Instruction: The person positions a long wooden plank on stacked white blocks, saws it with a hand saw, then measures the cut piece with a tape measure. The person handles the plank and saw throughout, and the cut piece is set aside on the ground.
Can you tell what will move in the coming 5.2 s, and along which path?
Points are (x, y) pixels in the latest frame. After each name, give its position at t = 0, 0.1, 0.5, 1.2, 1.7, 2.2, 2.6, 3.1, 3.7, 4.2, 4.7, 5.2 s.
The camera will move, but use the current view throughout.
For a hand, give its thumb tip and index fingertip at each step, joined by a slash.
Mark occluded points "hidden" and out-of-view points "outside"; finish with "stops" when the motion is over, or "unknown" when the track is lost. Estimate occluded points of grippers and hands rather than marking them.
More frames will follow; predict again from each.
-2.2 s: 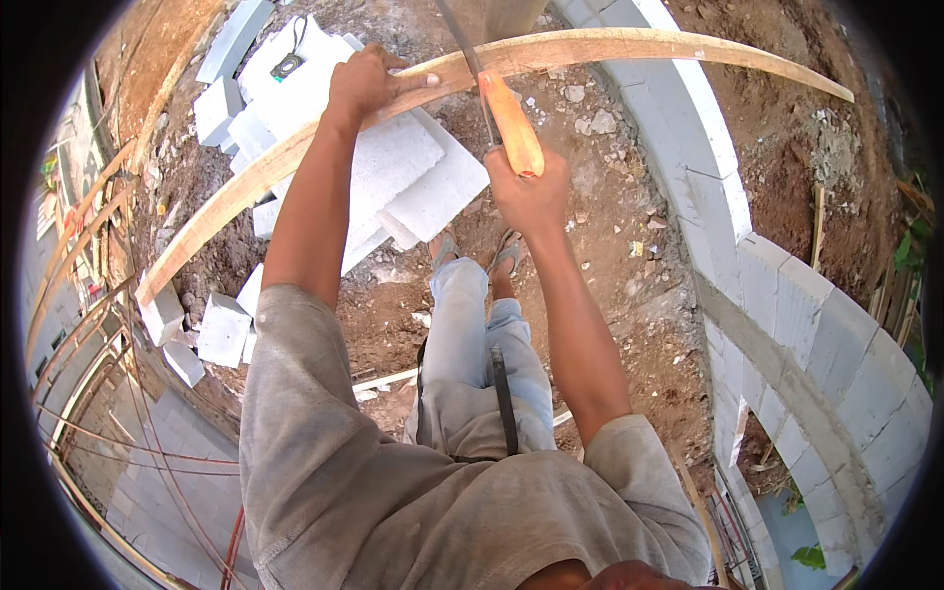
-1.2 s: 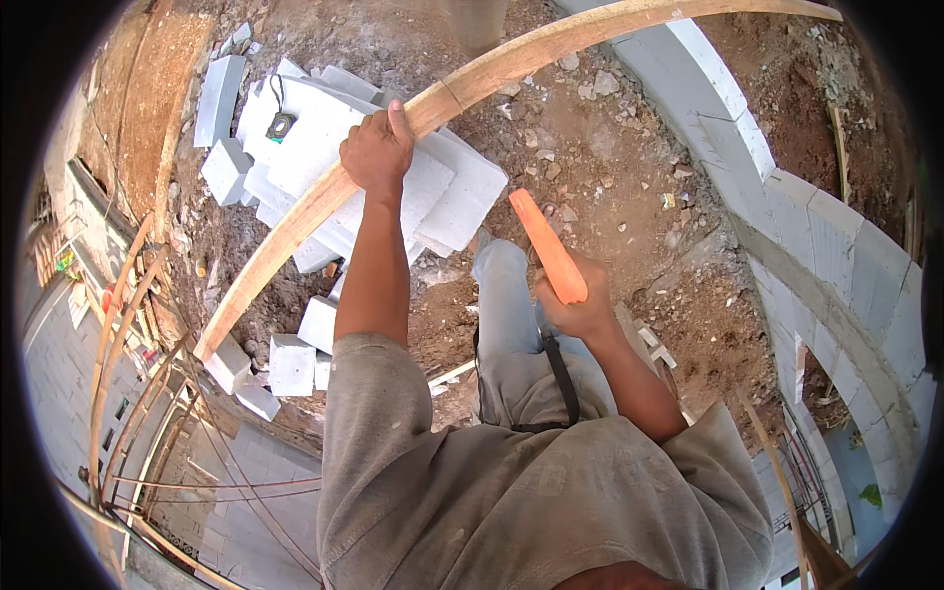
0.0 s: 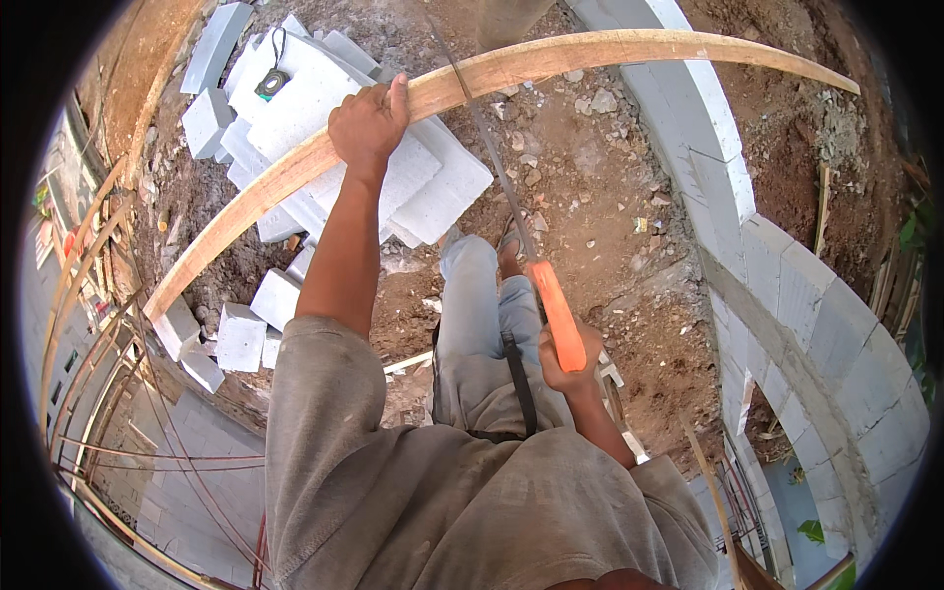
hand saw with orange handle: (534, 260) (549, 303) (484, 140) (503, 166) (495, 170) (487, 115) (538, 226) (510, 144) (490, 120) (484, 127) (499, 157) (513, 187)
long wooden plank: (283, 177) (287, 174) (289, 198) (288, 182) (301, 192) (295, 186) (289, 201) (298, 200) (297, 195) (296, 207) stops
shorter wooden plank: hidden hidden (271, 181) (270, 174) (269, 187) (258, 187) (249, 203) (249, 195) (249, 191) (256, 201) (254, 187) (257, 189)
wooden plank offcut: (679, 44) (674, 41) (679, 56) (671, 48) (652, 53) (676, 46) (686, 49) (693, 57) (682, 55) (678, 53) (684, 59) (686, 63)
left hand: (401, 74)/(384, 92) (405, 84)/(388, 102) (415, 97)/(398, 105) (412, 87)/(397, 98) (413, 96)/(399, 112) (417, 87)/(400, 95) (418, 90)/(402, 101) (429, 99)/(414, 108) (420, 80)/(404, 91) (420, 98)/(405, 111) stops
right hand: (543, 339)/(546, 335) (555, 380)/(553, 367) (487, 205)/(493, 204) (515, 253)/(518, 247) (500, 227)/(505, 220) (501, 197)/(510, 201) (551, 311)/(548, 289) (519, 220)/(524, 217) (502, 194)/(512, 196) (496, 197)/(506, 199) (508, 233)/(514, 225) (519, 250)/(524, 245)

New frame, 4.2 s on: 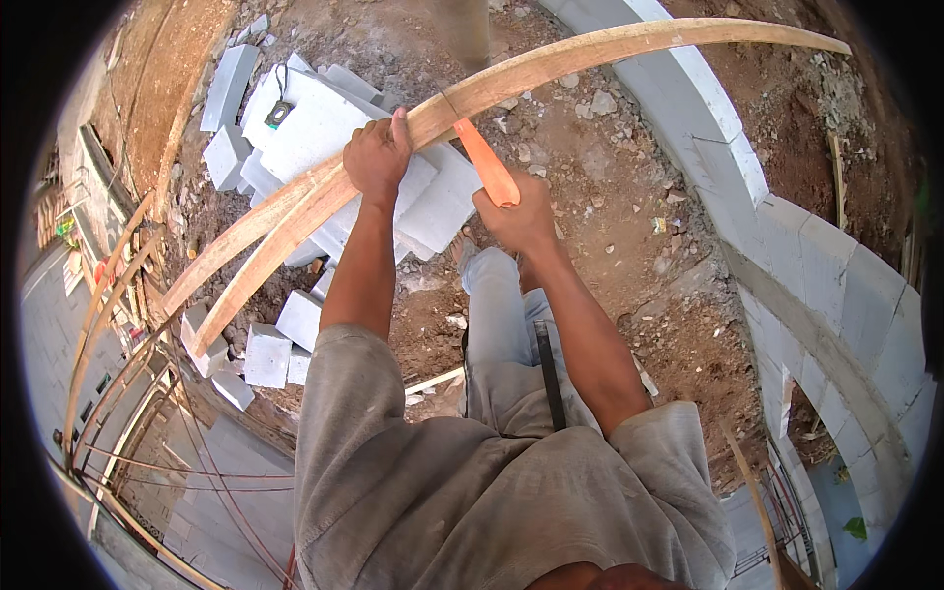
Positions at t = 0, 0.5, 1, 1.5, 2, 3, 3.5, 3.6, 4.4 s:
hand saw with orange handle: (466, 130) (485, 156) (505, 184) (468, 122) (483, 122) (618, 306) (657, 288) (664, 292) (347, 364)
long wooden plank: (302, 221) (297, 220) (301, 222) (300, 218) (299, 216) (303, 230) (313, 213) (317, 208) (306, 228)
shorter wooden plank: (265, 218) (264, 206) (266, 208) (262, 212) (262, 212) (269, 228) (283, 206) (286, 201) (275, 214)
wooden plank offcut: (656, 34) (663, 36) (663, 38) (657, 29) (669, 23) (690, 76) stops
left hand: (402, 112)/(393, 126) (405, 111)/(398, 125) (407, 111)/(399, 126) (403, 105)/(393, 119) (404, 96)/(392, 112) (390, 110)/(381, 128) (413, 105)/(386, 124) (409, 106)/(383, 125) (432, 110)/(401, 117)
right hand: (476, 188)/(488, 191) (495, 223)/(501, 215) (512, 241)/(517, 236) (485, 201)/(495, 199) (505, 208)/(514, 208) (620, 356)/(623, 355) (617, 273)/(622, 271) (616, 263)/(618, 256) outside

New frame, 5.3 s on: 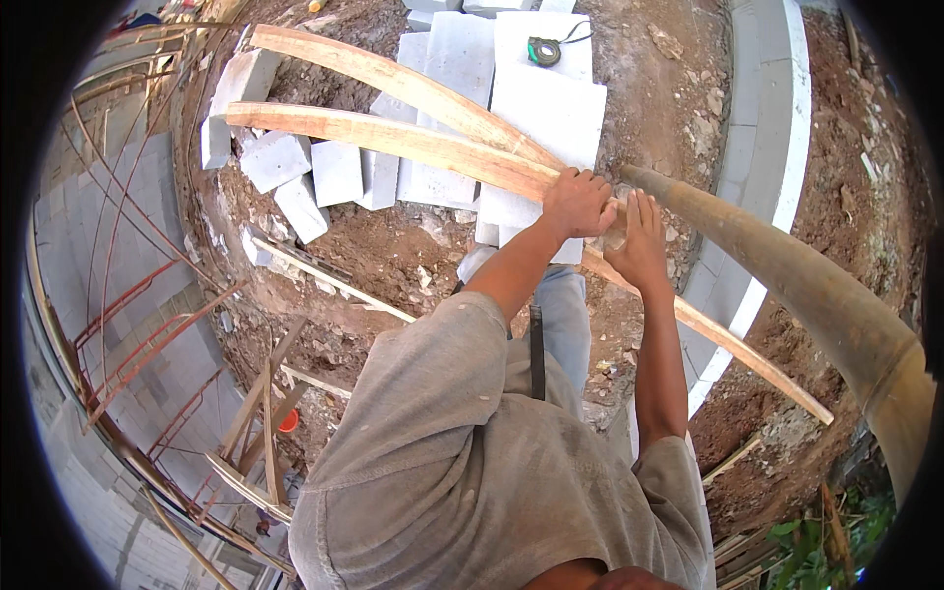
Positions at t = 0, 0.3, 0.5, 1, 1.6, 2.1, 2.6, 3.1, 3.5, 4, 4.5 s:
long wooden plank: (428, 146) (421, 158) (399, 139) (399, 109) (399, 63) (430, 75) (468, 110) (488, 126) (470, 82) (449, 60) (459, 69)
shorter wooden plank: (435, 99) (406, 109) (411, 108) (407, 79) (407, 41) (450, 56) (491, 97) (507, 114) (483, 67) (454, 41) (463, 50)
green and black tape measure: (544, 52) (544, 52) (544, 52) (544, 52) (544, 52) (544, 52) (544, 52) (544, 52) (544, 52) (559, 46) (616, 84)
left hand: (614, 207)/(598, 200) (605, 197)/(591, 174) (479, 137)/(432, 141) (439, 101)/(413, 131) (461, 61)/(398, 86) (461, 74)/(434, 82) (492, 76)/(447, 89) (503, 85)/(433, 100) (538, 118)/(477, 114) (549, 129)/(484, 129) (537, 102)/(472, 98)
right hand: (610, 237)/(633, 194) (596, 228)/(611, 197) (596, 229)/(613, 200) (597, 239)/(615, 211) (589, 254)/(613, 228) (581, 276)/(615, 242) (601, 291)/(629, 261) (541, 212)/(582, 169) (558, 237)/(592, 213) (526, 68)/(545, 38) (619, 57)/(603, 65)

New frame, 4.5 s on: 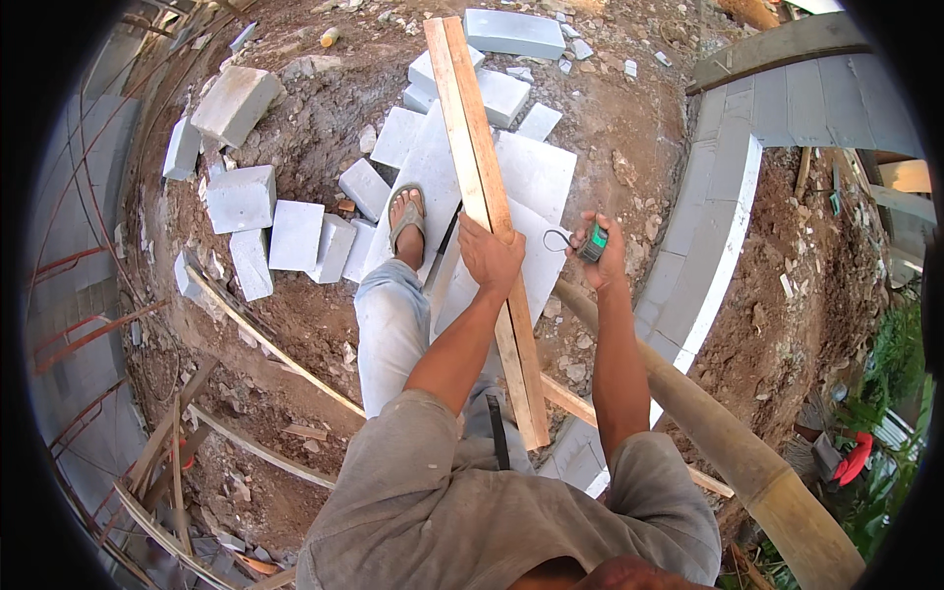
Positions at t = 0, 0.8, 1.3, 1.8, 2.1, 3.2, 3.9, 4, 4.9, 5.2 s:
long wooden plank: (475, 206) (518, 234) (522, 246) (498, 272) (498, 272) (508, 258) stops
shorter wooden plank: (497, 204) (549, 252) (557, 271) (524, 296) (524, 296) (532, 280) stops
green and black tape measure: (592, 242) (555, 353) (548, 354) (530, 378) (584, 319) (585, 316) (546, 298) stops
left hand: (513, 234)/(457, 215) (520, 251)/(479, 200) (526, 259)/(488, 221) (510, 369)/(510, 361) (462, 273)/(444, 266) (501, 307)/(469, 279) (501, 310)/(473, 260) stops
right hand: (601, 216)/(584, 218) (543, 334)/(547, 324) (541, 329)/(543, 325) (516, 381)/(520, 326) (565, 313)/(571, 308) (574, 310)/(581, 304) (533, 294)/(545, 291) stops

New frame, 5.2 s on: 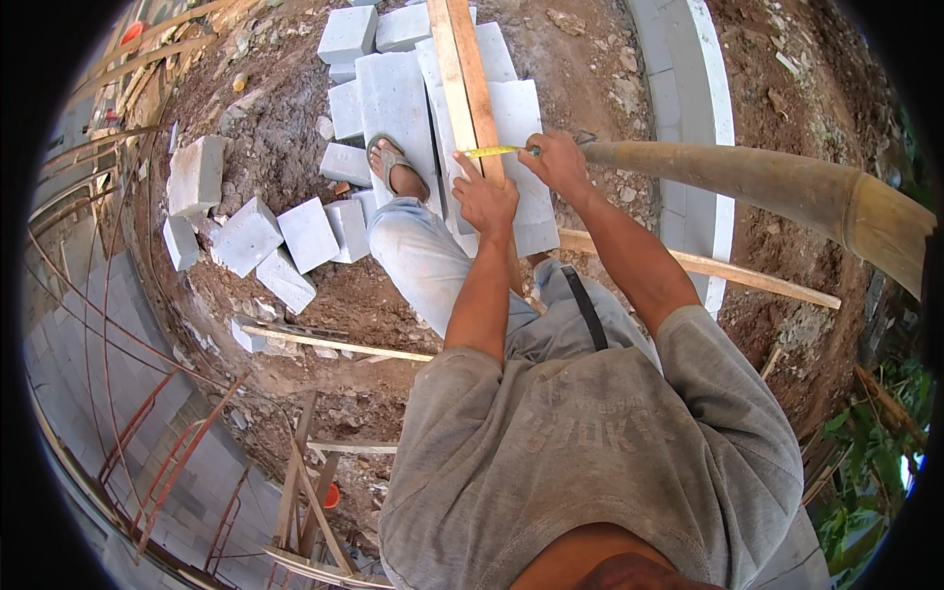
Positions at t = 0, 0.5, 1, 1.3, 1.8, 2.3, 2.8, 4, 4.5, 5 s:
long wooden plank: (460, 115) (460, 114) (463, 114) (455, 80) (448, 70) (452, 102) (452, 107) (434, 130) (442, 134) (454, 141)
shorter wooden plank: (482, 115) (483, 114) (488, 109) (483, 71) (480, 67) (483, 101) (481, 102) (475, 137) (477, 137) (484, 142)
green and black tape measure: (534, 150) (534, 152) (550, 185) (523, 169) stops
left hand: (506, 181)/(452, 155) (507, 180)/(452, 155) (508, 185)/(452, 182) (490, 153)/(446, 157) (481, 168)/(438, 175) (485, 177)/(441, 177) (471, 191)/(442, 190) (461, 222)/(443, 248) (470, 234)/(445, 239) (484, 222)/(459, 226)
right hand: (519, 156)/(531, 150) (519, 156)/(531, 149) (527, 164)/(549, 160) (499, 176)/(531, 154) (559, 166)/(526, 158) (847, 515)/(731, 581) (520, 210)/(519, 219) (493, 296)/(502, 274) (494, 298)/(510, 271) (503, 278)/(519, 237)

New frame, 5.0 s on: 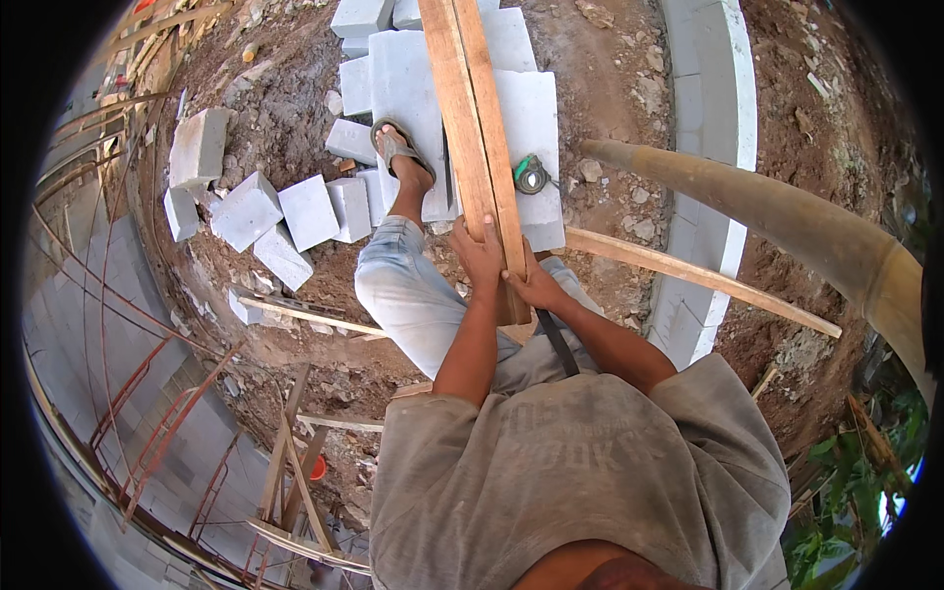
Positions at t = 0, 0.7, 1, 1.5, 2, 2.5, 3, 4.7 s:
long wooden plank: (463, 133) (477, 139) (471, 127) (471, 123) (474, 125) (479, 137) (480, 142) (485, 110)
shorter wooden plank: (496, 136) (506, 137) (504, 127) (503, 123) (505, 126) (509, 136) (509, 141) (511, 87)
green and black tape measure: (529, 174) (529, 174) (529, 174) (529, 174) (529, 174) (529, 174) (529, 174) (464, 122)
left hand: (490, 216)/(463, 216) (507, 216)/(484, 227) (506, 217)/(484, 224) (507, 211)/(483, 220) (507, 212)/(486, 220) (529, 227)/(474, 214) (533, 230)/(483, 221) (538, 232)/(489, 220)
right hand: (504, 274)/(525, 233) (505, 275)/(523, 236) (504, 276)/(523, 235) (505, 272)/(524, 230) (505, 274)/(522, 230) (509, 273)/(524, 234) (540, 218)/(555, 193) (465, 132)/(464, 124)

